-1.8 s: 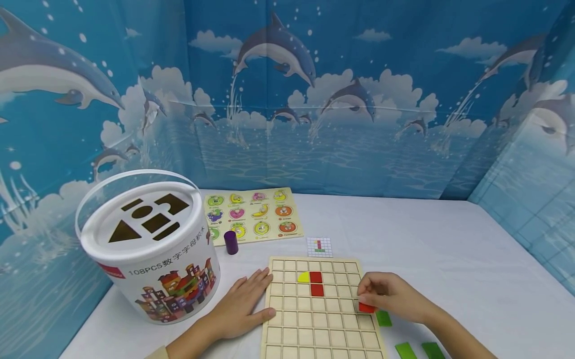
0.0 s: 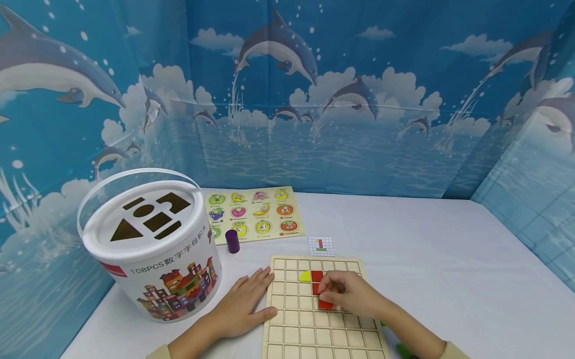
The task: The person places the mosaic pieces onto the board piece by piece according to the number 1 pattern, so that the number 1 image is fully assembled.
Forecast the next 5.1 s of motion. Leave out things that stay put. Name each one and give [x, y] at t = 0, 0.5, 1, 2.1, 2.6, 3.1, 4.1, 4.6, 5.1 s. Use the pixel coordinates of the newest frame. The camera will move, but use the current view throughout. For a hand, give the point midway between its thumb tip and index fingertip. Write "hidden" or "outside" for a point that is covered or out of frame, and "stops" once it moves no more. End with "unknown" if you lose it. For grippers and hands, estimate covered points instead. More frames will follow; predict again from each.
right hand: [328, 296] [326, 297] [325, 300] [328, 300] [340, 296] [356, 294] [381, 295] [388, 307] [392, 315]

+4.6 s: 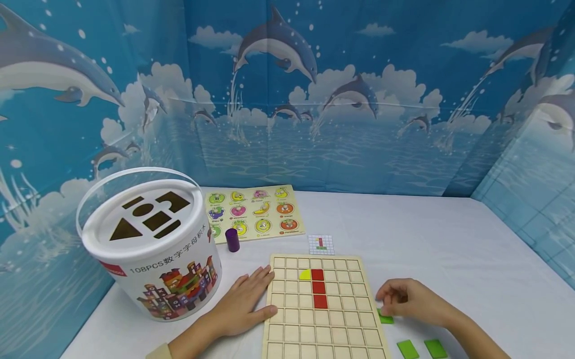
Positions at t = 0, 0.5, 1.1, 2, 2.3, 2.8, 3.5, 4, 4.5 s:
green square mosaic tile: [385, 317] [384, 315] [385, 317] [384, 317] [377, 314] [363, 310] [334, 306] [314, 311] [307, 313]
right hand: [388, 305] [392, 313] [393, 314] [389, 309] [382, 306] [368, 303] [339, 300] [320, 305] [313, 309]

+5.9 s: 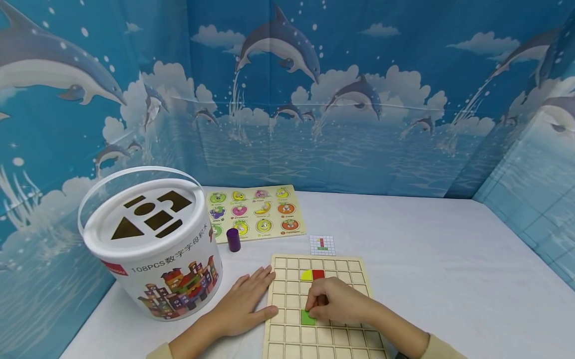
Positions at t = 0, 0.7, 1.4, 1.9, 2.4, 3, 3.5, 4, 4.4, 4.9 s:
right hand: [316, 316] [322, 311] [343, 309] [361, 308] [381, 310] [392, 315] [404, 336] [411, 348] [411, 345] [405, 337]

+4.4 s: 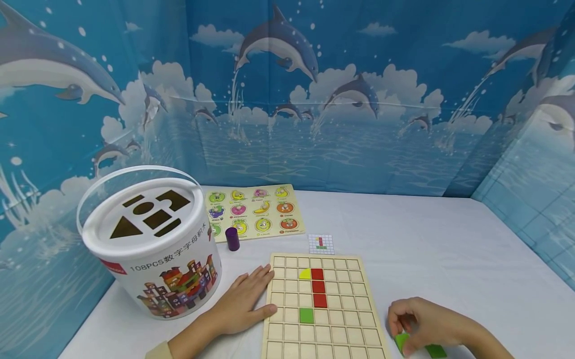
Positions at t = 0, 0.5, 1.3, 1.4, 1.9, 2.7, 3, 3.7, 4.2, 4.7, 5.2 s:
green square mosaic tile: [403, 343] [403, 344] [381, 331] [377, 329] [357, 319] [333, 315] [325, 317] stops
right hand: [409, 342] [404, 335] [385, 324] [382, 322] [363, 313] [337, 309] [331, 311] [326, 313] [326, 313] [327, 316] [332, 315]

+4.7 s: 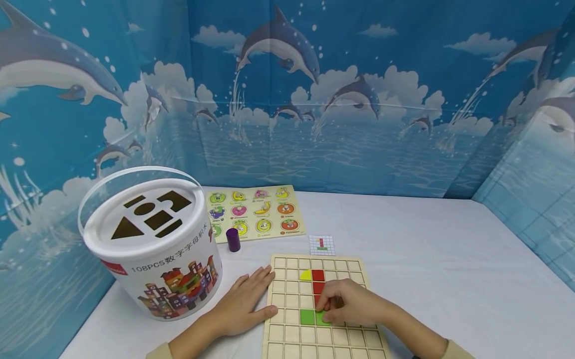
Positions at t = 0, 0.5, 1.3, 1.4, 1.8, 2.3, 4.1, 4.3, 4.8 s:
green square mosaic tile: [435, 350] [435, 350] [435, 350] [435, 350] [435, 350] [435, 350] [434, 348] [431, 344] [428, 335]
right hand: [328, 318] [333, 317] [354, 315] [357, 315] [374, 319] [392, 321] [444, 347] [442, 344] [436, 338]

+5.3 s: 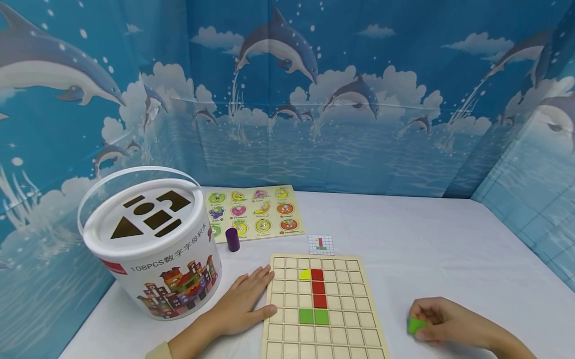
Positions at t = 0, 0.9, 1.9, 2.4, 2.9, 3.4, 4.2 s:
green square mosaic tile: [416, 326] [389, 311] [349, 302] [340, 305] [337, 313] [336, 318] hidden
right hand: [426, 331] [396, 313] [356, 304] [348, 306] [345, 313] [345, 316] unknown

